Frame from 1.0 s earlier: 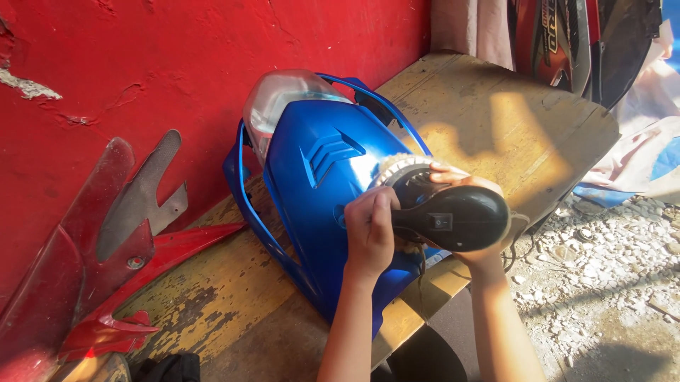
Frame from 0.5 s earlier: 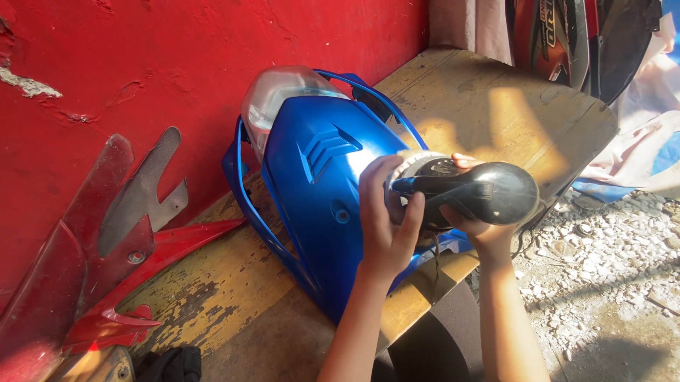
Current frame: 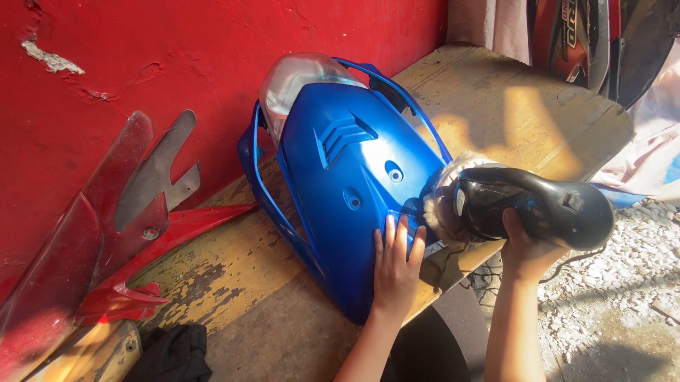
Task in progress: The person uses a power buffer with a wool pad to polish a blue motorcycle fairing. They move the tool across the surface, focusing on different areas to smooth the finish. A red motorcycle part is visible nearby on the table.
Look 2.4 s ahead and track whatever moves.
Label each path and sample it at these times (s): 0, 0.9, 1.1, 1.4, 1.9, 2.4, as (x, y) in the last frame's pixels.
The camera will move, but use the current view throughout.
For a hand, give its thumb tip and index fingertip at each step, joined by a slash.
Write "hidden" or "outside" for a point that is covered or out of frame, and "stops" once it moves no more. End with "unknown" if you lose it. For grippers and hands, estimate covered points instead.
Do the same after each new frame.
black power buffer with wool pad: (512, 207) (540, 233) (506, 230) (426, 223) (386, 234) (333, 246)
blue motorcycle fairing with headlight: (342, 170) (378, 177) (376, 177) (369, 170) stops
left hand: (414, 249)/(421, 228) (357, 276)/(364, 266) (375, 304)/(371, 267) (383, 245)/(390, 204) (336, 229)/(334, 243) (277, 242)/(292, 251)
right hand: (507, 211)/(557, 195) (539, 250)/(587, 207) (485, 239)/(539, 207) (417, 231)/(465, 209) (404, 231)/(414, 224) (343, 247)/(361, 235)

